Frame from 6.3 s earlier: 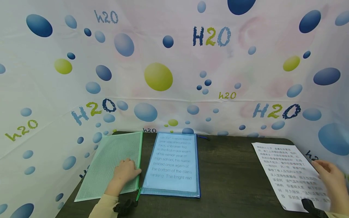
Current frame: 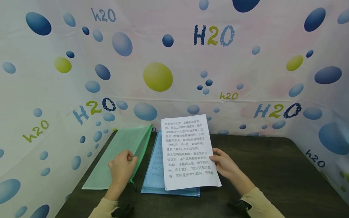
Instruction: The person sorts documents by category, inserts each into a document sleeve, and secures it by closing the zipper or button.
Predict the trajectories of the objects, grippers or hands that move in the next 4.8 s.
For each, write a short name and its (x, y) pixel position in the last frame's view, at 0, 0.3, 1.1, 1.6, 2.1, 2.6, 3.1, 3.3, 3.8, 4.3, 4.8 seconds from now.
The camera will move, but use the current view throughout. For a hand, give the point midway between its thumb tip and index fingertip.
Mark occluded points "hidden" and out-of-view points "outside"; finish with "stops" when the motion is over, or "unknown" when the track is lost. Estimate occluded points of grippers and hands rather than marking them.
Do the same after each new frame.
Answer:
white paper with Chinese text: (189, 152) (181, 151) (171, 152) (165, 150) (161, 150) (159, 150) (161, 149) (158, 150) (150, 151) (142, 150) (134, 151)
right hand: (209, 153) (201, 153) (190, 154) (183, 152) (181, 152) (179, 150) (181, 148) (178, 150) (169, 152) (159, 153) (151, 154)

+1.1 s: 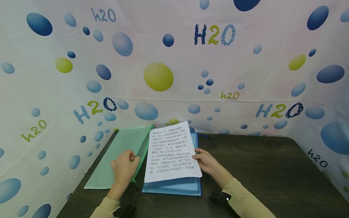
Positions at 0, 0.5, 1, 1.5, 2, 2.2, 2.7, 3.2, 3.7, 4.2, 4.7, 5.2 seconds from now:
white paper with Chinese text: (172, 152) (165, 149) (162, 149) (159, 150) (161, 150) (157, 151) (149, 151) (141, 151) (132, 152) (127, 153) (123, 154) (121, 154)
right hand: (191, 153) (184, 152) (182, 151) (180, 149) (182, 148) (179, 150) (170, 152) (160, 153) (152, 154) (146, 154) stops

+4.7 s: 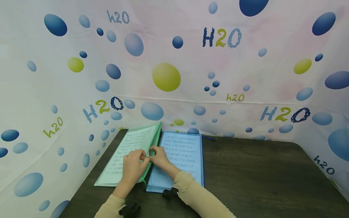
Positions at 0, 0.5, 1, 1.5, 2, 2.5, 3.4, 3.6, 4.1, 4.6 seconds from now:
left hand: (144, 158) (142, 157) (141, 156) (140, 156) (141, 156) (142, 156) (126, 159) (124, 164) (130, 177) (133, 173)
right hand: (147, 155) (149, 153) (160, 151) (158, 157) (148, 167) (145, 173) (144, 175) (144, 175) (143, 170) (143, 170)

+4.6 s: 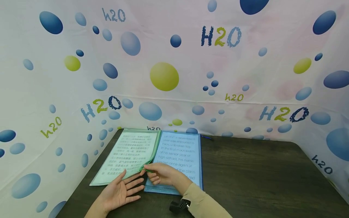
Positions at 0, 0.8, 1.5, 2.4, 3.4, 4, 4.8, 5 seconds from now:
left hand: (131, 173) (132, 179) (131, 180) (130, 180) (129, 181) (130, 182) (130, 183) unknown
right hand: (142, 170) (144, 175) (145, 167) (149, 154) (154, 140) (157, 133) (160, 124) (161, 124)

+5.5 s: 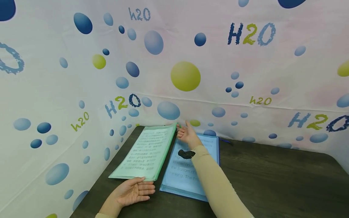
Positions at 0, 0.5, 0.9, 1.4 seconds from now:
left hand: (147, 182) (144, 181) (146, 179) (142, 175)

